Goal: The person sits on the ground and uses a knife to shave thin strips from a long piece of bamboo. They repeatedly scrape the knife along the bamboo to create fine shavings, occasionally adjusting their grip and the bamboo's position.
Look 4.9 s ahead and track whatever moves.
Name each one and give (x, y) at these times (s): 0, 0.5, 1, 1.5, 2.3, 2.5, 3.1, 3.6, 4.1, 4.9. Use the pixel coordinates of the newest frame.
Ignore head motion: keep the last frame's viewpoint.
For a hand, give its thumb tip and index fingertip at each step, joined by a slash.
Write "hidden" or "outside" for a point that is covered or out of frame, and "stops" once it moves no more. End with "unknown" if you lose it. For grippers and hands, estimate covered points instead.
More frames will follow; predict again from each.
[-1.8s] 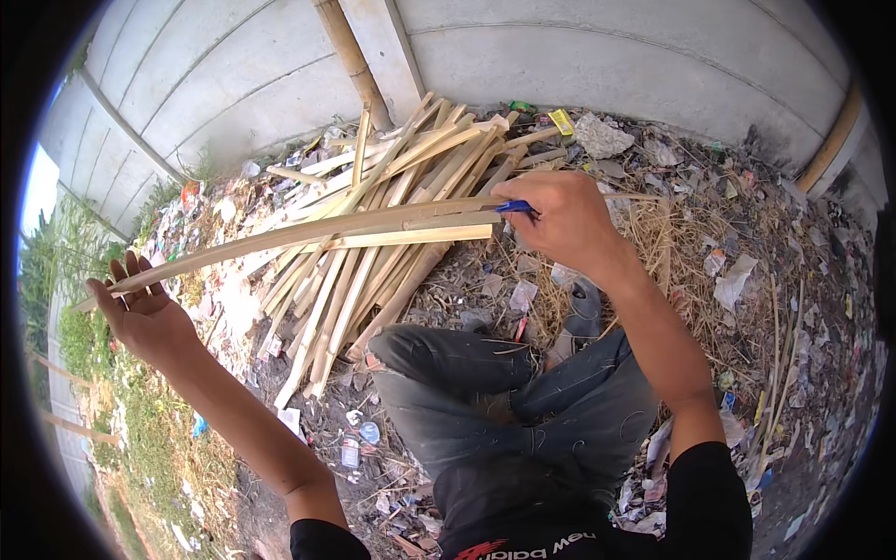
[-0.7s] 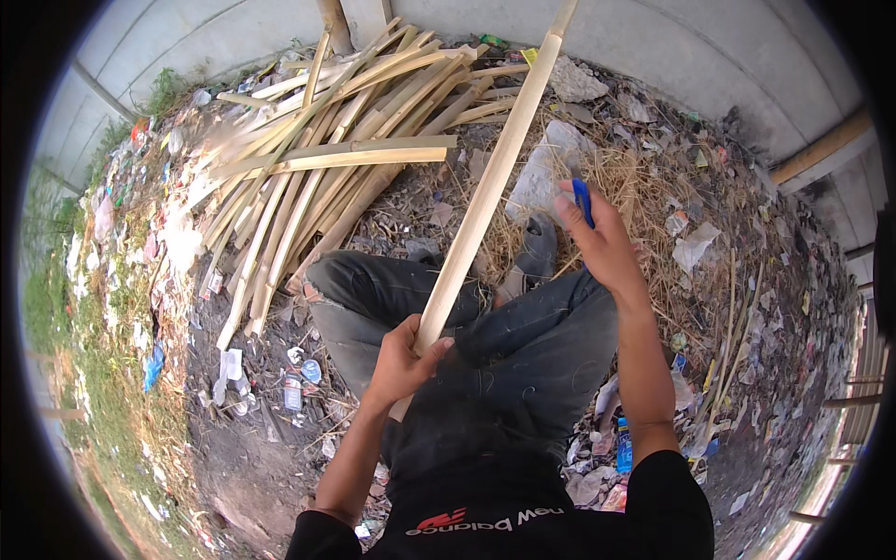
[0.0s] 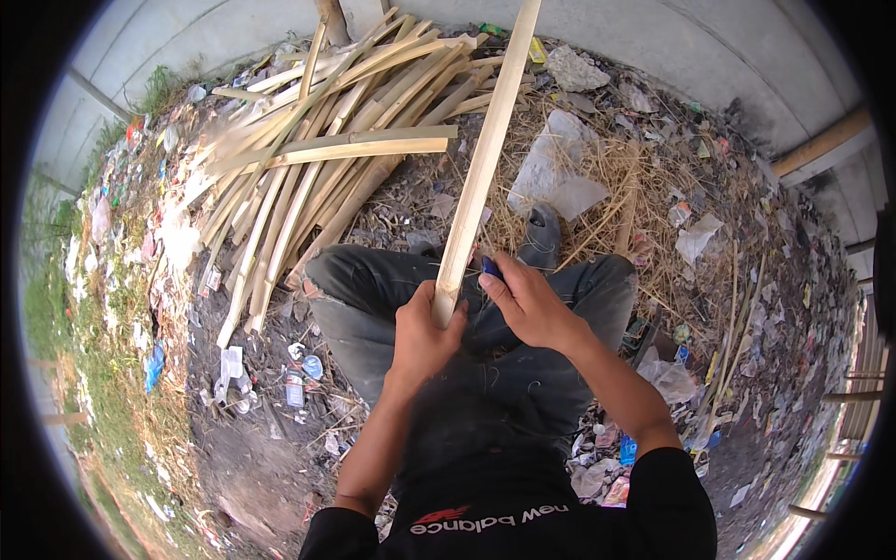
long pale bamboo slat: (489, 151) (496, 150) (508, 177) (489, 145) (530, 235) (535, 217) (510, 168) (514, 207) (524, 286) (485, 146)
blue-handled utility knife: (490, 267) (471, 290) (602, 175) (473, 288) (602, 173) (590, 181) (491, 249) (571, 166) (696, 182) (610, 257)
left hand: (460, 305)/(449, 295) (458, 301)/(442, 290) (431, 352)/(416, 335) (446, 304)/(433, 297) (424, 390)/(413, 372) (424, 380)/(413, 361) (433, 332)/(419, 316) (404, 372)/(393, 356) (371, 428)/(359, 407) (428, 319)/(413, 313)
right hand: (482, 278)/(485, 264) (462, 301)/(487, 298) (585, 170)/(593, 191) (467, 300)/(490, 292) (593, 172)/(598, 188) (583, 180)/(587, 196) (483, 259)/(504, 255) (562, 166)/(570, 180) (691, 173)/(682, 196) (599, 272)/(610, 261)

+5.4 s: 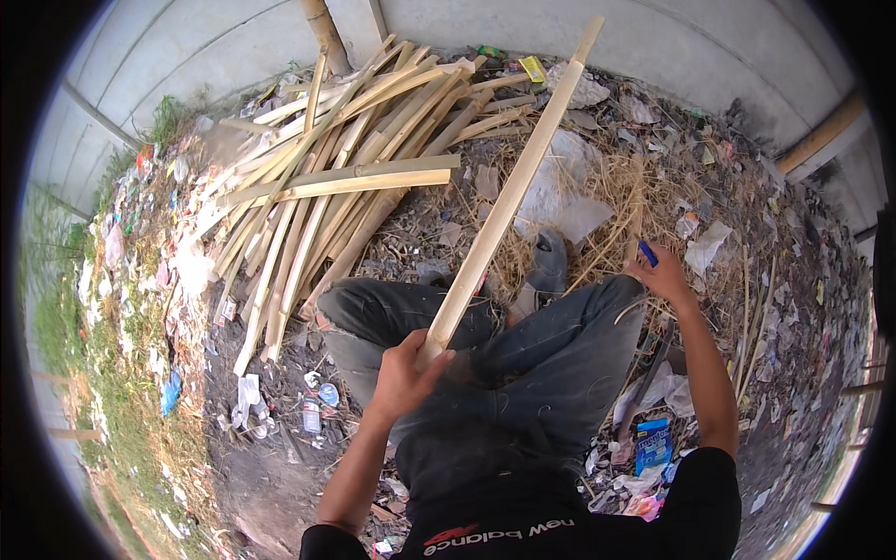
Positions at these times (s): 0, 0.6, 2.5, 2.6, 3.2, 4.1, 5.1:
long pale bamboo slat: (512, 193) (496, 180) (518, 176) (517, 176) (515, 178) (541, 245) (523, 227)
blue-handled utility knife: (647, 252) (660, 357) (500, 309) (500, 303) (514, 304) (611, 182) (514, 309)
left hand: (451, 354)/(436, 339) (446, 348)/(435, 337) (475, 344)/(460, 330) (475, 344)/(459, 331) (466, 350)/(452, 337) (436, 412)/(422, 393) (487, 364)/(486, 313)
right hand: (629, 267)/(643, 259) (650, 369)/(658, 364) (490, 317)/(521, 316) (491, 312)/(521, 311) (505, 311)/(528, 311) (606, 175)/(614, 197) (507, 318)/(530, 323)

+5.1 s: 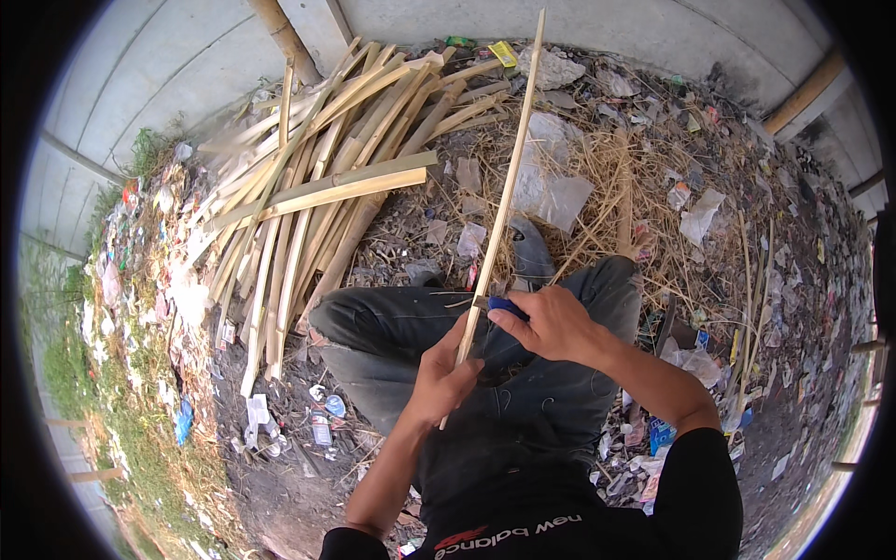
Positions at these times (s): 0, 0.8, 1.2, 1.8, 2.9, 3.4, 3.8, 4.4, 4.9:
long pale bamboo slat: (501, 220) (486, 202) (475, 191) (481, 186) (508, 247) (491, 256) (496, 225) (498, 226) (506, 244)
blue-handled utility knife: (501, 305) (483, 315) (470, 325) (513, 279) (541, 201) (650, 161) (571, 176) (557, 166) (652, 131)
left hand: (480, 364)/(474, 312) (467, 350)/(458, 301) (463, 336)/(453, 290) (461, 350)/(456, 296) (467, 397)/(461, 348) (408, 434)/(412, 390) (407, 422)/(411, 377) (404, 424)/(408, 378) (389, 440)/(388, 401)
right hand: (494, 316)/(520, 317) (473, 332)/(504, 331) (466, 334)/(497, 328) (499, 288)/(521, 296) (532, 204)/(552, 221) (642, 156)/(644, 182) (565, 179)/(574, 185) (556, 169)/(566, 182) (644, 130)/(642, 148)

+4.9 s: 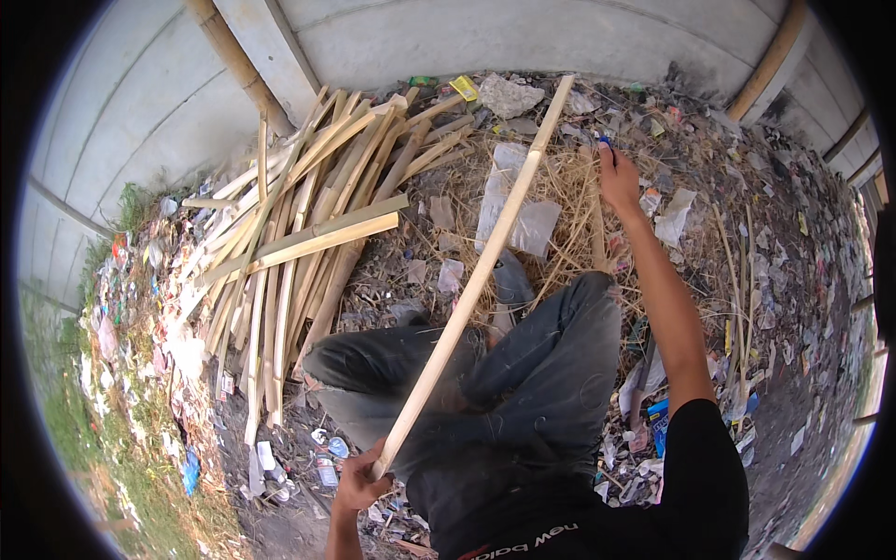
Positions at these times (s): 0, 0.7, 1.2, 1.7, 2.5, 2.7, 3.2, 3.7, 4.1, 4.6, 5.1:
long pale bamboo slat: (480, 277) (431, 216) (455, 232) (460, 220) (510, 238) (492, 236) (466, 231) (479, 258) (486, 309) (472, 261) (480, 286)
blue-handled utility knife: (608, 146) (448, 353) (505, 210) (501, 255) (565, 193) (536, 233) (474, 300) (518, 223) (642, 179) (506, 275) (536, 215)
left hand: (391, 475)/(386, 439) (439, 379)/(413, 340) (435, 408)/(413, 365) (437, 396)/(414, 354) (438, 434)/(418, 386) (433, 423)/(416, 374) (427, 415)/(408, 367) (426, 435)/(407, 385) (397, 491)/(385, 452) (404, 453)/(388, 409) (399, 469)/(387, 424)
right hand: (599, 146)/(601, 163) (445, 361)/(471, 353) (497, 218)/(516, 233) (492, 265)/(506, 274) (556, 194)/(561, 217) (529, 239)/(538, 256) (468, 316)/(487, 311) (507, 234)/(525, 242) (635, 172)/(634, 189) (501, 284)/(520, 283) (535, 218)/(547, 227)

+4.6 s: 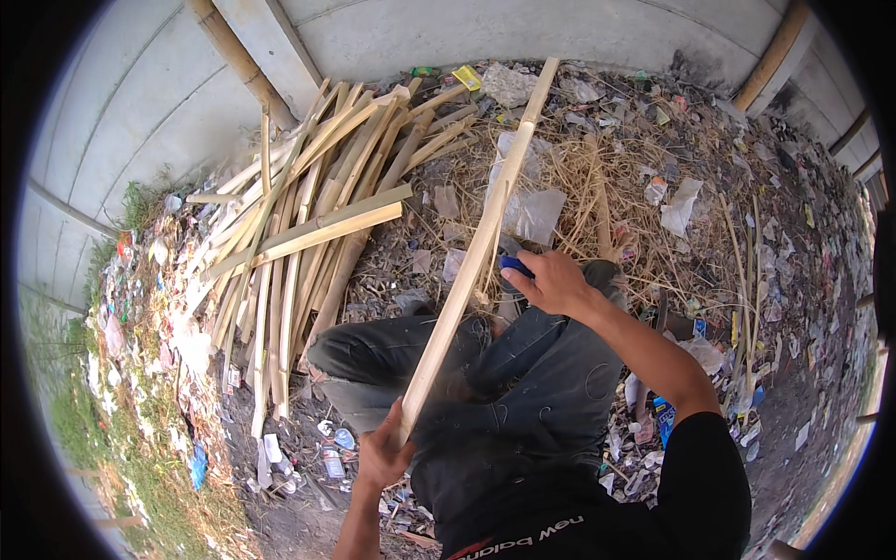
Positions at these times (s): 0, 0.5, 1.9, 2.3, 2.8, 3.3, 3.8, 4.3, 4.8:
long pale bamboo slat: (479, 249) (487, 274) (413, 252) (424, 244) (434, 257) (439, 263) (456, 273) (400, 244) (439, 241)
blue-handled utility knife: (512, 263) (543, 203) (538, 232) (442, 341) (439, 348) (448, 315) (598, 141) (466, 302) (444, 326)
left hand: (410, 444)/(395, 399) (405, 459)/(393, 414) (398, 436)/(398, 391) (425, 397)/(427, 356) (439, 392)/(438, 352) (438, 400)/(435, 352) (419, 461)/(417, 412) (415, 402)/(407, 354) (436, 406)/(431, 355)
right hand: (508, 272)/(527, 272) (542, 205)/(555, 214) (532, 237)/(550, 240) (439, 351)/(464, 346) (435, 354)/(464, 346) (440, 324)/(472, 316) (584, 139)/(590, 162) (462, 309)/(486, 305) (438, 340)/(468, 334)

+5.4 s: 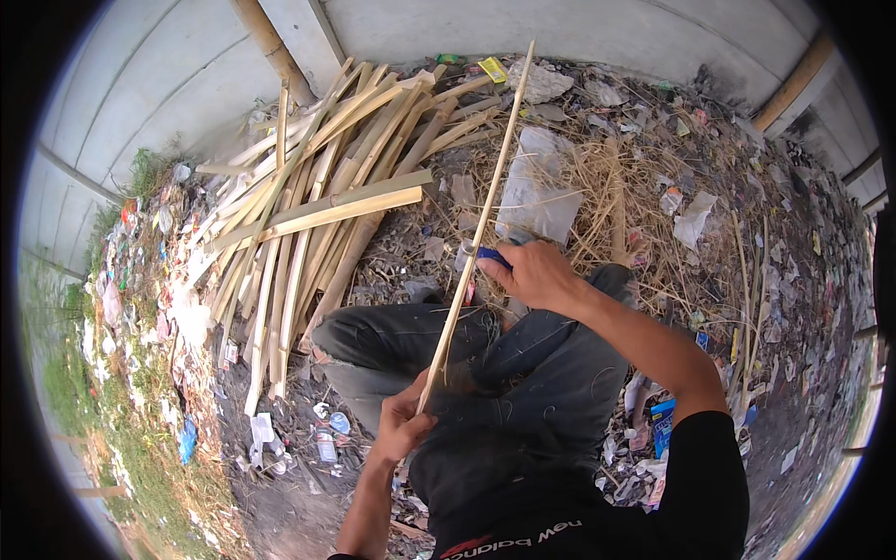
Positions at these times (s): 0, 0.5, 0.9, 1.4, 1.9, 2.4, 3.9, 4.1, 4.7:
long pale bamboo slat: (479, 235) (488, 266) (468, 205) (461, 201) (460, 206) (526, 272) (465, 190) (469, 196) (458, 187)
blue-handled utility knife: (490, 255) (627, 154) (549, 181) (457, 333) (456, 332) (620, 142) (475, 295) (481, 274) (471, 248)
left hand: (435, 420)/(439, 369) (411, 453)/(417, 415) (425, 416)/(424, 373) (443, 385)/(432, 332) (444, 387)/(436, 334) (423, 461)/(424, 420) (458, 365)/(436, 331) (454, 366)/(431, 331) (442, 368)/(421, 331)
right hand: (489, 262)/(516, 269) (621, 151)/(622, 174) (543, 183)/(552, 205) (454, 342)/(483, 332) (456, 324)/(485, 317) (609, 135)/(615, 165) (465, 315)/(492, 312) (464, 302)/(488, 295) (468, 241)/(497, 244)

